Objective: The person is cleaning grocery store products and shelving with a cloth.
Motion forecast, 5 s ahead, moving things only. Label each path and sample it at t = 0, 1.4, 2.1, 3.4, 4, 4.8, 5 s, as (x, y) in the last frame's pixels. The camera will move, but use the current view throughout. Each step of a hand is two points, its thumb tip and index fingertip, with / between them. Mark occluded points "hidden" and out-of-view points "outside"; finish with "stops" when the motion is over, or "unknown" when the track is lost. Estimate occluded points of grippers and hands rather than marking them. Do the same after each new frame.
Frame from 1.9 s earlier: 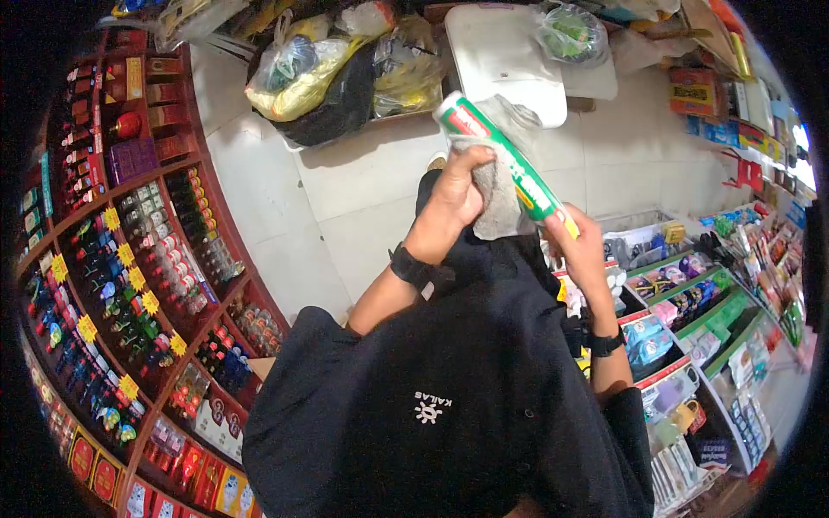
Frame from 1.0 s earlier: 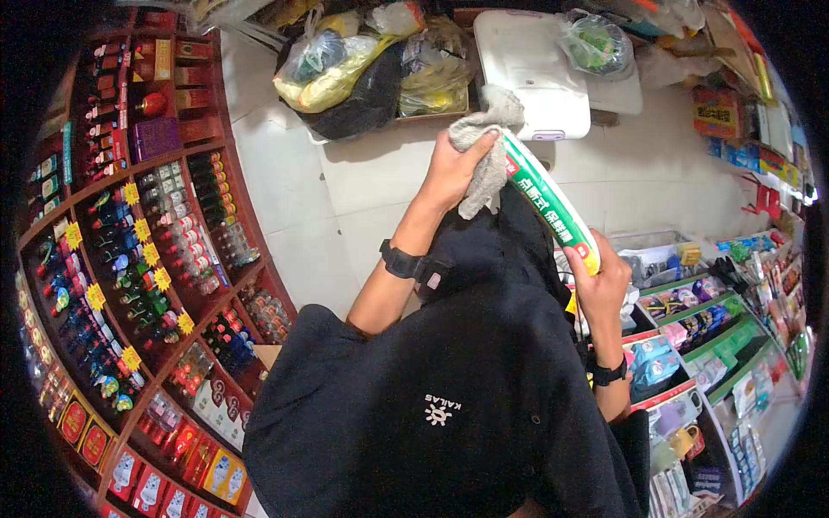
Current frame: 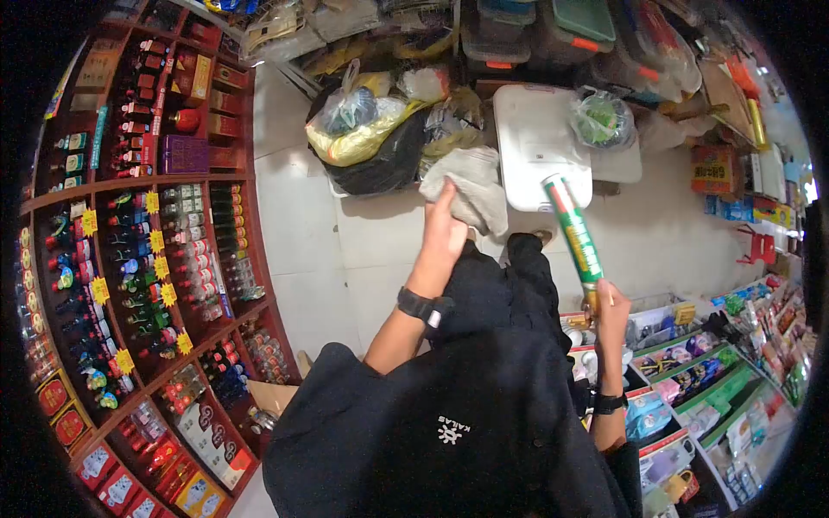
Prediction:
grey cleaning cloth: (469, 185) (551, 246) (614, 236) (447, 228) (378, 217) (397, 187) (396, 193)
green and white cling film roll: (575, 237) (621, 280) (688, 242) (553, 115) hidden hidden hidden
left hand: (448, 177)/(454, 166) (548, 223)/(563, 228) (614, 209)/(618, 210) (428, 209)/(442, 195) (355, 214)/(371, 200) (369, 181)/(385, 170) unknown
right hand: (598, 277)/(588, 285) (582, 261)/(604, 242) (651, 239)/(666, 221) (569, 137)/(563, 147) outside unknown

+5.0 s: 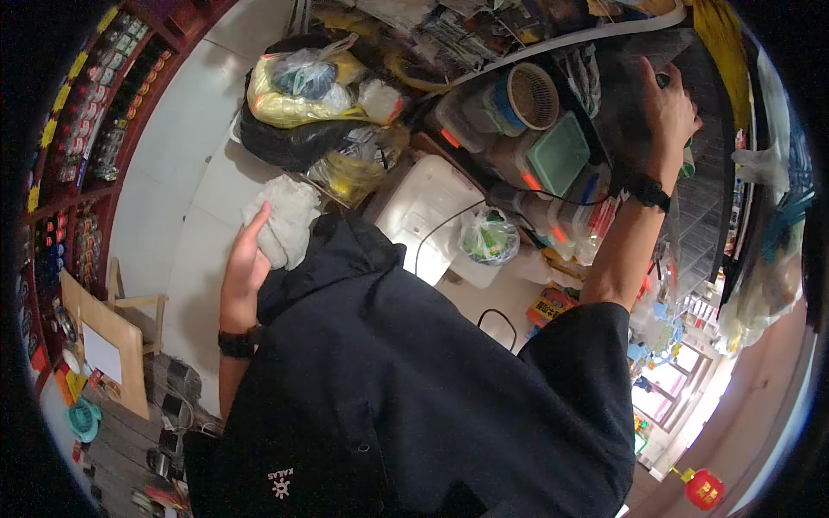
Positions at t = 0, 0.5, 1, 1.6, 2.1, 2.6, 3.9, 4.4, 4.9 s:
grey cleaning cloth: (287, 220) (278, 231) (342, 209) (481, 351) (521, 373) (569, 348) (584, 337) (584, 329) (580, 334)
green and white cling film roll: (685, 162) (692, 131) (491, 294) (475, 361) (496, 396) (534, 375) (552, 345) (554, 347) (559, 338)
right hand: (642, 58)/(671, 64) (694, 134)/(713, 132) (527, 343)/(544, 326) (504, 416)/(511, 400) (500, 426)/(517, 424) (541, 402)/(548, 399) (567, 357)/(565, 354) (573, 360)/(566, 358) (566, 358)/(579, 353)

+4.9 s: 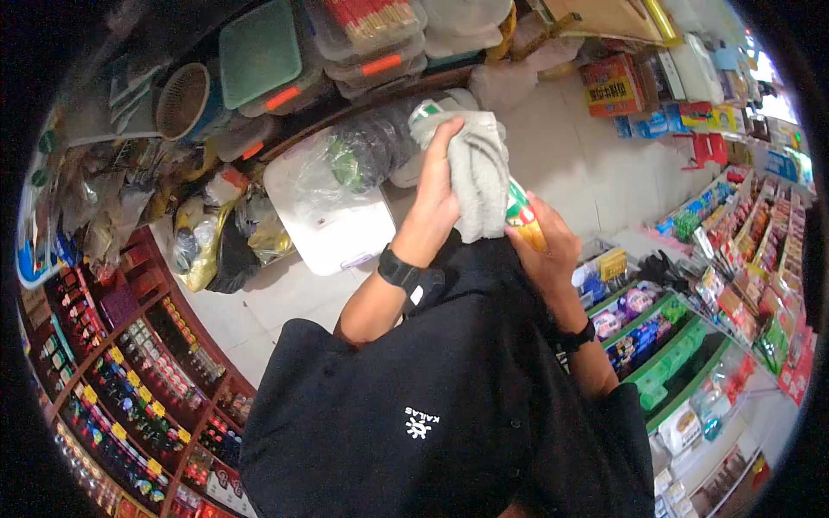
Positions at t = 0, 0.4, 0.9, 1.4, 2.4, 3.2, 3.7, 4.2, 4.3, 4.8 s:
grey cleaning cloth: (475, 168) (464, 157) (457, 190) (498, 295) (513, 257) (538, 232) (533, 203) (503, 217) (502, 219) (529, 231)
green and white cling film roll: (499, 185) (499, 186) (519, 195) (552, 235) (599, 211) (606, 208) (627, 229) (619, 263) (619, 266) (634, 278)
left hand: (458, 113)/(482, 118) (440, 125)/(474, 113) (515, 210)/(491, 169) (513, 280)/(531, 223) (542, 259)/(553, 220) (563, 246)/(566, 212) (548, 237)/(539, 188) (517, 214)/(508, 198) (515, 211)/(513, 196) (543, 226)/(541, 213)
right hand: (511, 224)/(532, 191) (539, 200)/(513, 205) (536, 167)/(547, 149) (580, 183)/(574, 166) (650, 169)/(645, 153) (648, 179)/(642, 171) (681, 214)/(681, 206) (628, 256)/(654, 257) (632, 264)/(657, 264) (658, 269)/(672, 273)

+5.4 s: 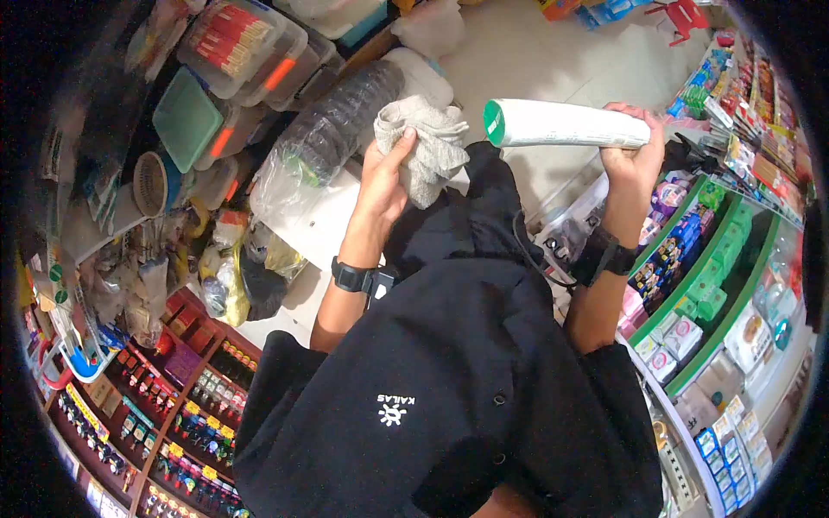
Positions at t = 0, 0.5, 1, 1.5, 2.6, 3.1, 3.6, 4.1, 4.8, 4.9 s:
grey cleaning cloth: (422, 142) (434, 111) (385, 145) (335, 196) (323, 267) (326, 261) (328, 181) (431, 128) (587, 112) (602, 112)
green and white cling film roll: (567, 124) (529, 139) (438, 91) (234, 60) (52, 284) (53, 280) (55, 275) stops
left hand: (413, 128)/(419, 114) (436, 118)/(443, 111) (385, 151)/(381, 130) (337, 196)/(330, 189) (323, 269)/(315, 266) (323, 262)/(319, 253) (308, 187)/(315, 164) (420, 136)/(417, 121) (541, 102)/(543, 86) (564, 103)/(560, 88)
right hand: (644, 110)/(644, 117) (594, 92)/(594, 91) (422, 36)/(433, 31) (170, 84)/(152, 42) (68, 311)/(51, 308) (93, 307)/(74, 319) (340, 163)/(319, 134) (441, 123)/(439, 115) (602, 109)/(609, 104) (612, 105)/(618, 102)

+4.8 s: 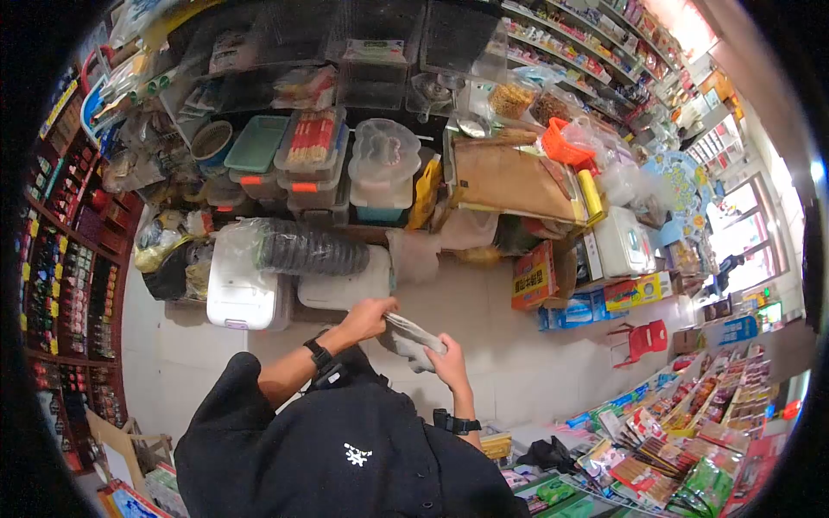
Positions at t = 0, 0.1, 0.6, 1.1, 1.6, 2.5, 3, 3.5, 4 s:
grey cleaning cloth: (412, 339) (427, 348) (473, 321) (523, 291) (558, 327) (627, 349) (655, 346) (664, 340) (646, 394)
left hand: (383, 313)/(394, 305) (398, 323)/(406, 315) (453, 306)/(450, 300) (519, 281)/(531, 278) (562, 311)/(572, 314) (632, 332)/(633, 335) (659, 330)/(655, 336) (664, 329)/(663, 331) (626, 320)/(623, 319)
right hand: (425, 344)/(435, 345) (440, 349)/(448, 350) (482, 330)/(491, 330) (528, 309)/(536, 309) (566, 337)/(564, 339) (626, 365)/(627, 365) (663, 358)/(657, 362) (668, 343)/(664, 345) (651, 386)/(643, 391)

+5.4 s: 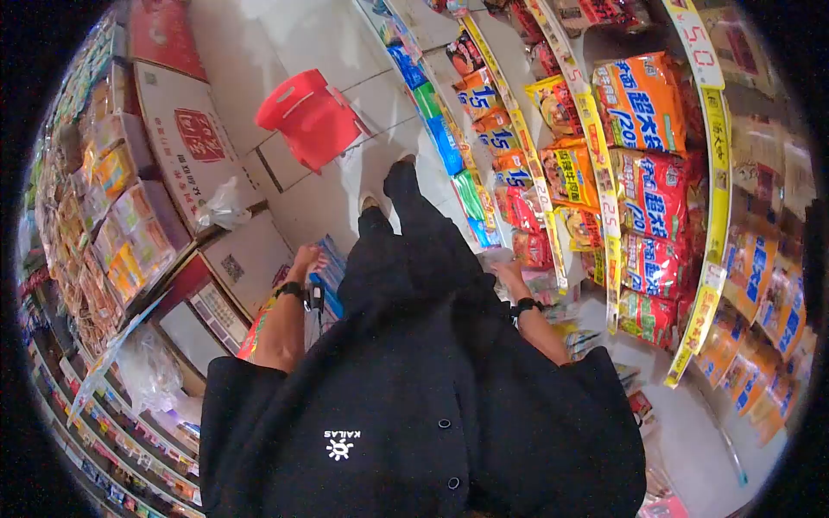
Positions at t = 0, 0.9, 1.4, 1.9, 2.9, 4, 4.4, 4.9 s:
grey cleaning cloth: (495, 262) (540, 156) (567, 314) (654, 390) (676, 368) (701, 295) (719, 214) (712, 198)
left hand: (320, 237)/(324, 238) (509, 50)/(518, 38) (623, 129)/(644, 124) (682, 299)/(705, 313) (676, 299)/(707, 308) (689, 248)/(715, 263) (657, 122)/(695, 123) unknown
right hand: (491, 260)/(498, 259) (541, 149)/(550, 139) (573, 305)/(585, 303) (655, 393)/(657, 401) (666, 358)/(686, 368) (688, 285)/(716, 291) (701, 195)/(735, 206) (698, 196)/(737, 193)

